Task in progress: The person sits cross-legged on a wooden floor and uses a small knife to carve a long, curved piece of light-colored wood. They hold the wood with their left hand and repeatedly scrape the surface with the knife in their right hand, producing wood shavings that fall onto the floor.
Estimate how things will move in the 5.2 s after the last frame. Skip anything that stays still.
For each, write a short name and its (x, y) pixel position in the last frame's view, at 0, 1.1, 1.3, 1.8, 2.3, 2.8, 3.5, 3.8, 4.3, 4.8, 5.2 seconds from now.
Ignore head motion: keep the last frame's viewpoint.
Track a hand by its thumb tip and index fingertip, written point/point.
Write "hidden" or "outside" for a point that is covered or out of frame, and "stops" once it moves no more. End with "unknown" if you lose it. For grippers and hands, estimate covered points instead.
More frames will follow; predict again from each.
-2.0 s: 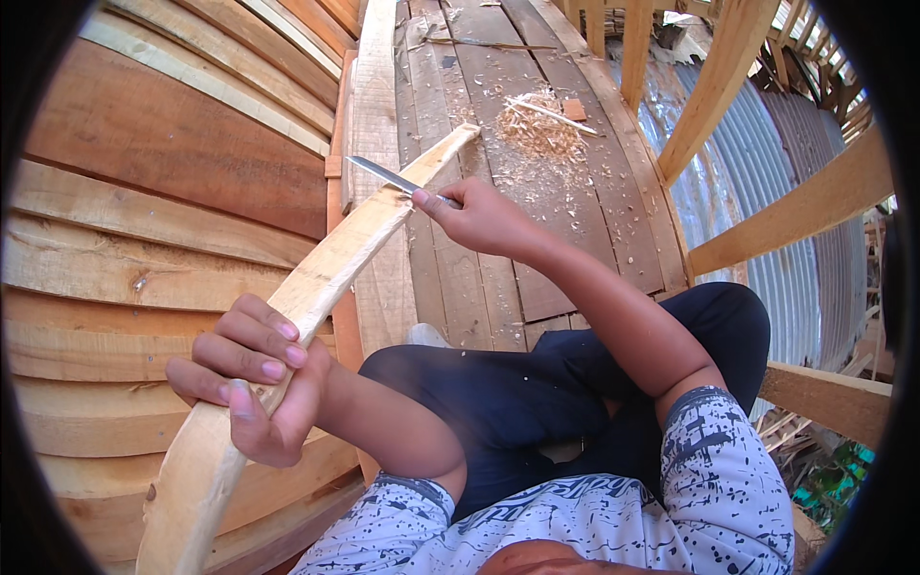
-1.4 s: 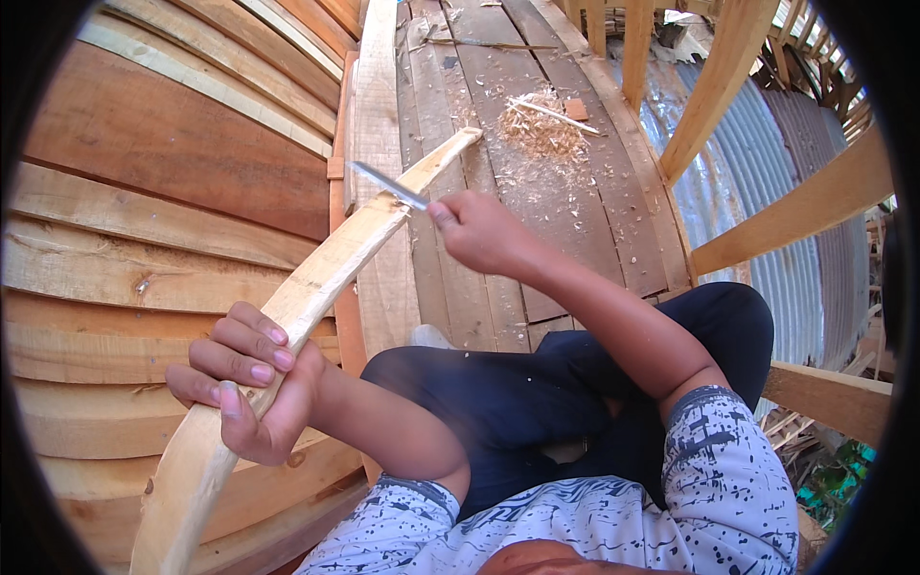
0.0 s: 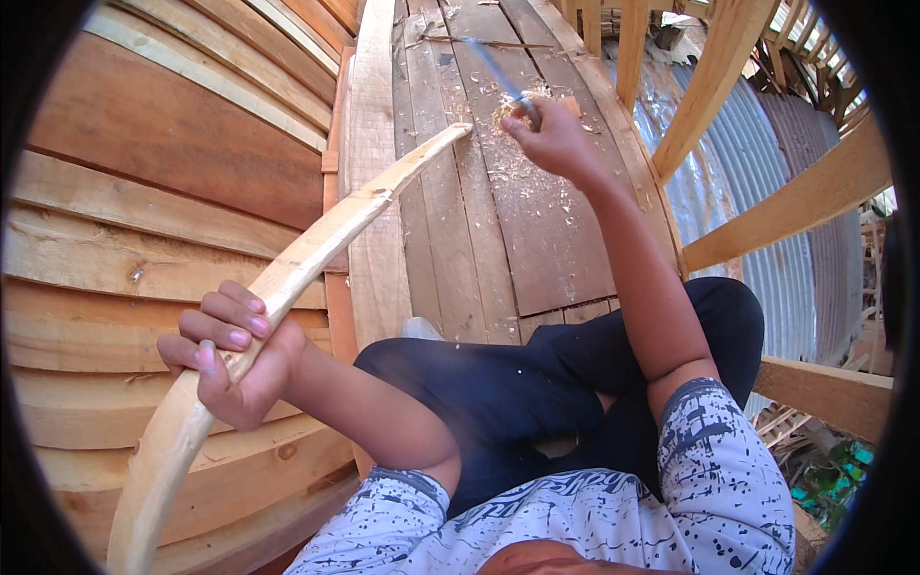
long curved light-colored wood piece: (280, 285) (231, 312) (232, 313) (225, 295) (229, 286) (232, 285) (235, 286) (234, 287) (232, 284) (236, 278) (236, 278)
small knife with dark handle: (515, 95) (557, 253) (557, 253) (557, 253) (557, 244) (525, 234) (532, 238) (539, 257) (536, 220) (539, 255) (535, 234)
left hand: (205, 352)/(209, 357) (202, 306)/(201, 323) (194, 297)/(196, 324) (167, 277)/(170, 306) (199, 278)/(150, 290) (200, 280)/(150, 288) (199, 283)/(151, 288) (193, 284)/(147, 290) (191, 283)/(144, 292) (194, 292)/(129, 292) (195, 288)/(128, 293)
right hand: (512, 124)/(521, 124) (455, 406)/(410, 356) (501, 348)/(513, 314) (498, 348)/(501, 327) (570, 244)/(562, 232) (535, 240)/(532, 229) (547, 237)/(542, 226) (553, 246)/(544, 242) (558, 216)/(546, 216) (553, 241)/(544, 240) (551, 236)/(539, 229)

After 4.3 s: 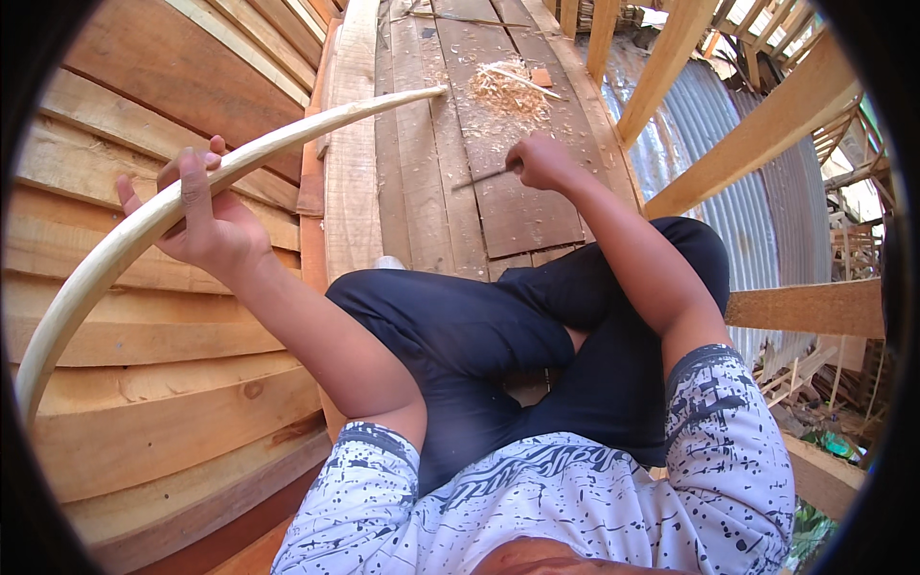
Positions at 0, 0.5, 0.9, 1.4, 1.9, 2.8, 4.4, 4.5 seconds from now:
long curved light-colored wood piece: (226, 170) (232, 161) (232, 159) (247, 155) (281, 165) (307, 214) (318, 151) (320, 154)
small knife with dark handle: (503, 171) (505, 204) (501, 186) (493, 201) (501, 127) (399, 143) (387, 149) (376, 154)
left hand: (190, 158)/(138, 175) (195, 157)/(123, 175) (197, 152)/(122, 174) (234, 152)/(131, 153) (219, 210)/(232, 210) (258, 377)/(248, 353) (245, 167)/(244, 184) (246, 170)/(245, 186)
right hand: (523, 168)/(512, 168) (519, 192)/(510, 191) (517, 188)/(506, 182) (511, 192)/(504, 192) (508, 141)/(512, 143) (417, 159)/(433, 174) (426, 133)/(431, 171) (417, 135)/(425, 174)

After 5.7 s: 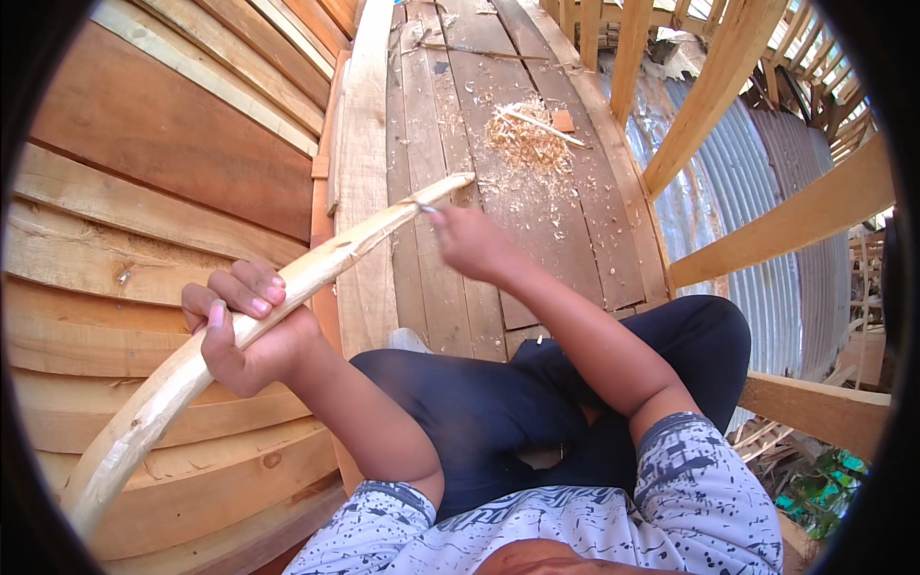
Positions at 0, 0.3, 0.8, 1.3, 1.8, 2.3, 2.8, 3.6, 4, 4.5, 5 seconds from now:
long curved light-colored wood piece: (293, 283) (293, 281) (287, 277) (299, 287) (296, 283) (287, 291) (305, 281) (311, 280) (291, 280) (275, 273) (283, 273)
small knife with dark handle: (421, 206) (417, 211) (431, 203) (399, 217) (415, 211) (369, 240) (419, 205) (438, 200) (412, 206) (395, 205) (404, 197)
left hand: (217, 307)/(228, 320) (215, 315)/(225, 325) (209, 308)/(220, 317) (219, 307)/(231, 321) (214, 302)/(226, 316) (212, 307)/(224, 320) (227, 301)/(236, 311) (243, 304)/(246, 308) (193, 282)/(217, 290) (167, 342)/(187, 284) (191, 297)/(238, 305)
right hand: (441, 212)/(449, 231) (431, 221)/(442, 237) (430, 224)/(441, 235) (424, 219)/(434, 234) (423, 224)/(439, 242) (408, 240)/(422, 250) (426, 226)/(440, 239) (441, 214)/(454, 235) (429, 216)/(441, 240) (415, 216)/(435, 246) (418, 212)/(433, 243)

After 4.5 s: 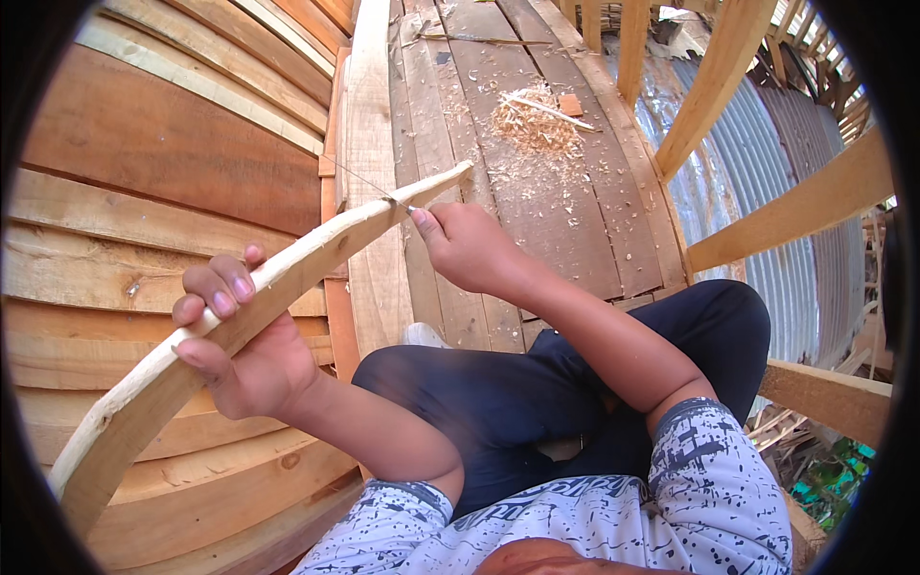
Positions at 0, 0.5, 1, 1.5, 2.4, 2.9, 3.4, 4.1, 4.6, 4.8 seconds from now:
long curved light-colored wood piece: (276, 283) (285, 282) (313, 289) (322, 285) (326, 290) (315, 296) (329, 289) (296, 299) (318, 284) (318, 287)
small knife with dark handle: (400, 203) (408, 194) (389, 209) (402, 210) (409, 206) (373, 231) (406, 205) (371, 242) (415, 196) (422, 196)
left hand: (174, 359)/(189, 300) (195, 313)/(243, 316) (231, 328)/(267, 340) (254, 354)/(274, 351) (276, 354)/(286, 345) (271, 358)/(282, 344) (280, 360)/(289, 344) (244, 350)/(261, 343) (266, 348)/(279, 339) (264, 350)/(275, 338)
right hand: (421, 212)/(443, 241) (423, 208)/(441, 238) (417, 217)/(436, 235) (423, 215)/(449, 235) (424, 216)/(445, 239) (419, 223)/(442, 244) (424, 221)/(444, 240) (402, 248)/(428, 264) (427, 217)/(447, 232) (434, 210)/(454, 227)

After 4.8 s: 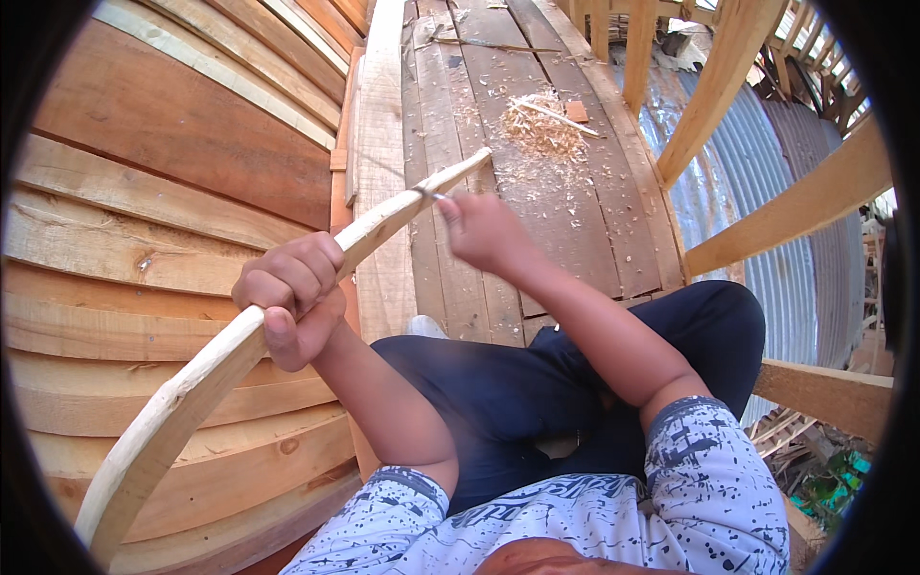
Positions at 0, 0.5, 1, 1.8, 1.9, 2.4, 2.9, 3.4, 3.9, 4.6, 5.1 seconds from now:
small knife with dark handle: (427, 193) (430, 191) (451, 178) (416, 207) (410, 214) (424, 196) (387, 219) (438, 184) (415, 200) (425, 199) (405, 212)
left hand: (276, 317)/(286, 311) (270, 313)/(284, 312) (260, 293)/(280, 298) (315, 359)/(303, 340) (317, 368)/(308, 346) (286, 366)/(270, 324) (254, 285)/(268, 291) (276, 264)/(274, 284) (290, 275)/(281, 289) (267, 284)/(262, 298) (259, 286)/(256, 305)
right hand: (438, 205)/(457, 222) (448, 204)/(459, 226) (447, 195)/(460, 217) (437, 206)/(454, 228) (432, 207)/(451, 230) (433, 208)/(458, 229) (418, 222)/(437, 241) (443, 200)/(456, 220) (447, 198)/(465, 221) (442, 215)/(458, 233) (422, 224)/(443, 240)

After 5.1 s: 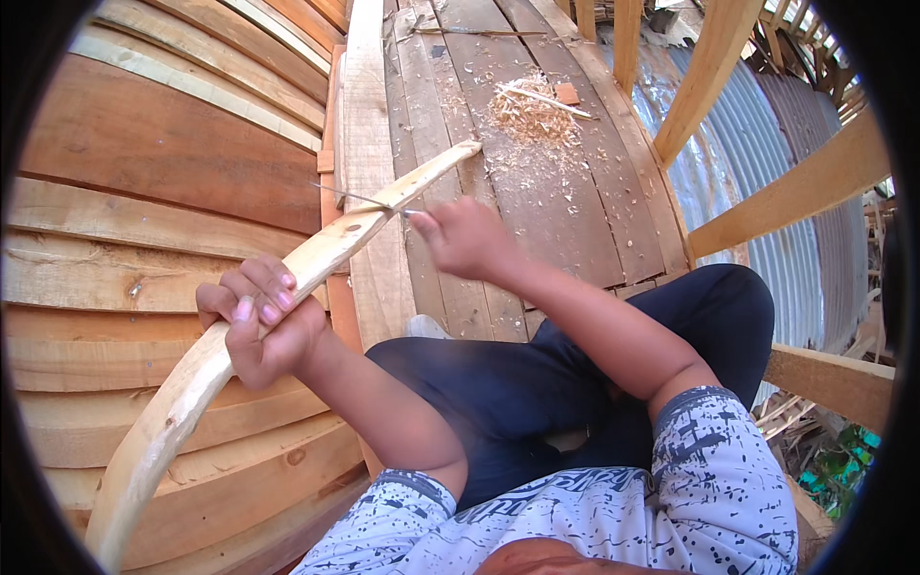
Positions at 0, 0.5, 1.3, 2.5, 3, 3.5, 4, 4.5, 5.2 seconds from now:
long curved light-colored wood piece: (302, 269) (298, 276) (311, 267) (291, 291) (287, 292) (293, 301) (291, 293) (297, 300) (296, 289)
small knife with dark handle: (395, 210) (368, 235) (426, 189) (407, 210) (423, 202) (404, 216) (443, 186) (393, 215) (386, 219)
left hand: (245, 305)/(244, 324) (244, 309)/(239, 319) (247, 313)/(240, 325) (221, 326)/(222, 344) (220, 323)/(222, 339) (225, 328)/(234, 348) (219, 318)/(227, 340) (224, 326)/(228, 346) (238, 331)/(225, 342)
right hand: (414, 221)/(438, 237) (409, 229)/(434, 242) (422, 204)/(441, 227) (415, 222)/(431, 235) (441, 213)/(455, 225) (424, 219)/(439, 236) (447, 201)/(462, 219) (423, 215)/(437, 232) (419, 215)/(439, 234)

